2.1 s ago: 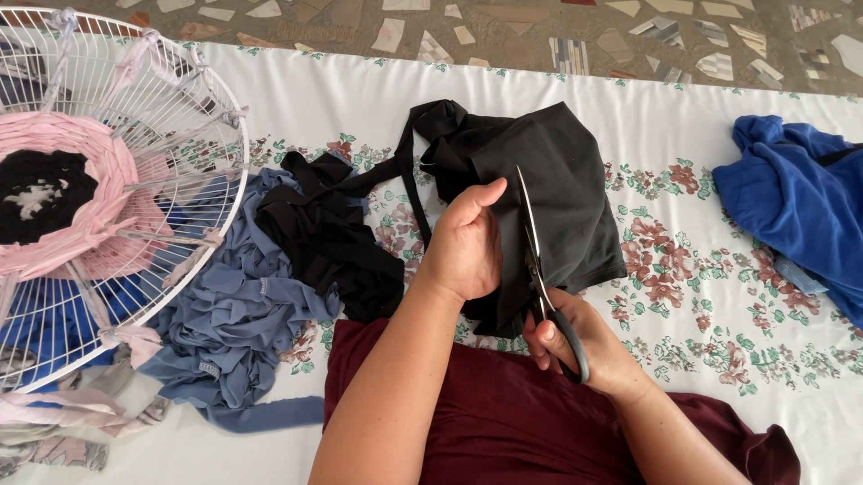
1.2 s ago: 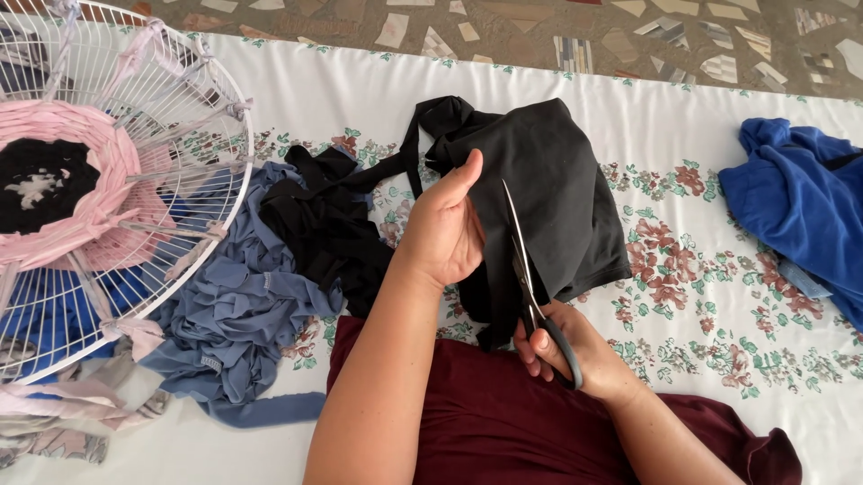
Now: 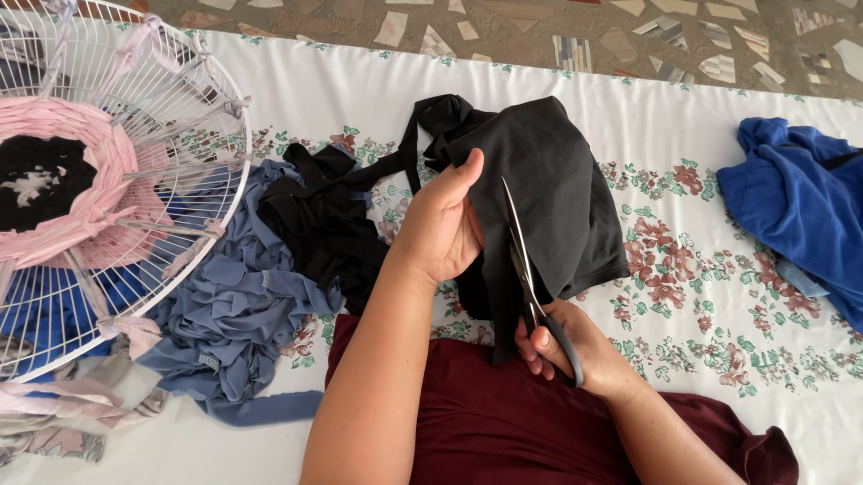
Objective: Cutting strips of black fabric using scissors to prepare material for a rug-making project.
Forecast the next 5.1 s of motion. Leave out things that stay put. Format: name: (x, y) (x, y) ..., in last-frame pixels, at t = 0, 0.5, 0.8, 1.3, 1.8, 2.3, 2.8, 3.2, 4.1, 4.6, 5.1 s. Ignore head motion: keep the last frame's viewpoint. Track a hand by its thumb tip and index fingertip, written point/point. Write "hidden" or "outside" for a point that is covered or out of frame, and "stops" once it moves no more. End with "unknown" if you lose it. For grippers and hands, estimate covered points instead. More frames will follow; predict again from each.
left hand: (476, 157)/(515, 163) (480, 171)/(508, 167) (494, 220)/(513, 204) (484, 214)/(508, 197) (459, 178)/(473, 160) (485, 239)/(496, 185) (489, 248)/(502, 200) (501, 265)/(520, 210) (474, 170)/(490, 172) (479, 242)/(490, 171) (484, 242)/(490, 163)
right hand: (535, 335)/(525, 339) (535, 336)/(531, 351) (542, 328)/(529, 339) (542, 334)/(542, 359) (519, 332)/(534, 356) (535, 336)/(539, 359) (534, 336)/(540, 360) (545, 332)/(534, 347) (539, 332)/(538, 350) (542, 332)/(532, 348) (554, 336)/(537, 350)

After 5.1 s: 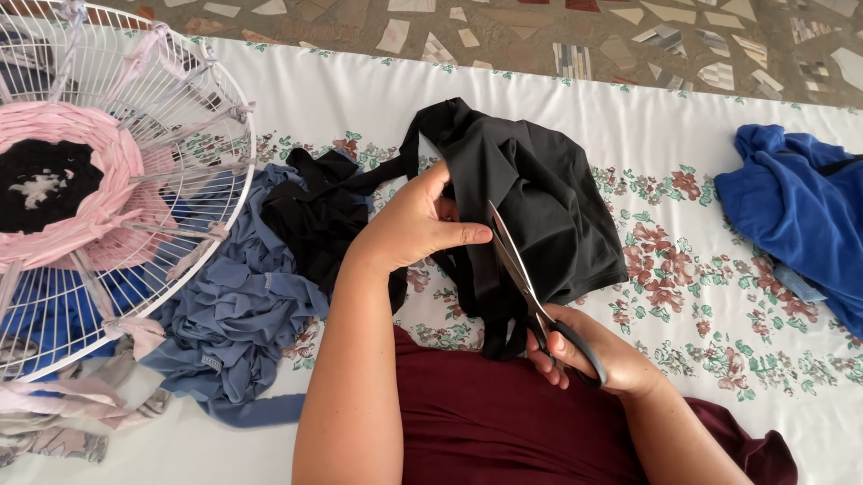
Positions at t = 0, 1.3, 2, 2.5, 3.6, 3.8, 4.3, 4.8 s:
scissors with dark handles: (534, 303) (535, 292) (545, 287) (540, 292) (528, 302) stops
left hand: (482, 244)/(488, 166) (504, 234)/(501, 179) (526, 261)/(526, 190) (499, 186)/(499, 173) (481, 166)/(489, 159) (492, 210)/(486, 163) (496, 246)/(505, 180) (491, 242)/(505, 170)
right hand: (552, 337)/(536, 351) (535, 325)/(531, 336) (553, 319)/(532, 331) (540, 319)/(537, 336) (525, 331)/(537, 345) (527, 326)/(539, 341) (545, 335)/(533, 350) (534, 333)/(534, 354)

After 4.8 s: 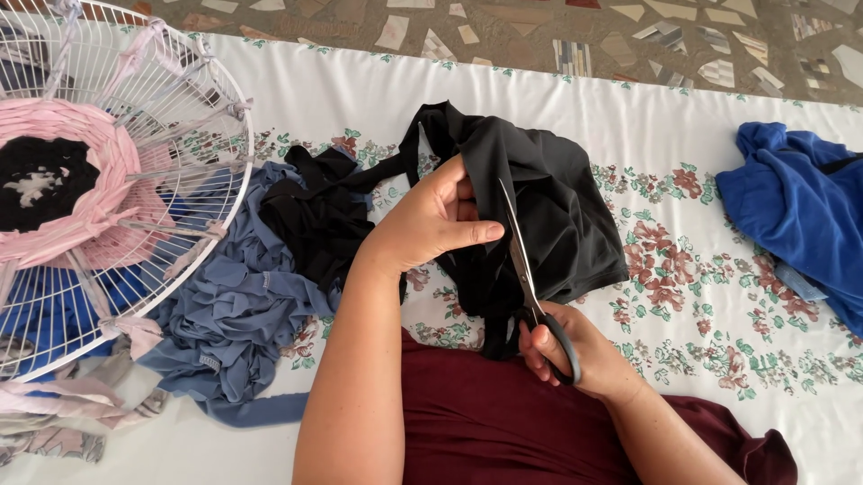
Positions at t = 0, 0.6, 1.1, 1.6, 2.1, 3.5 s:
scissors with dark handles: (530, 296) (545, 283) (528, 297) (530, 292) (534, 294) (545, 273)
left hand: (492, 239)/(506, 168) (521, 261)/(530, 180) (462, 146)/(482, 152) (489, 200)/(494, 151) (493, 220)/(483, 138) (515, 192)/(511, 171)
right hand: (534, 332)/(534, 352) (552, 315)/(535, 334) (526, 326)/(531, 346) (526, 324)/(533, 340) (539, 322)/(534, 340) (542, 313)/(545, 336)

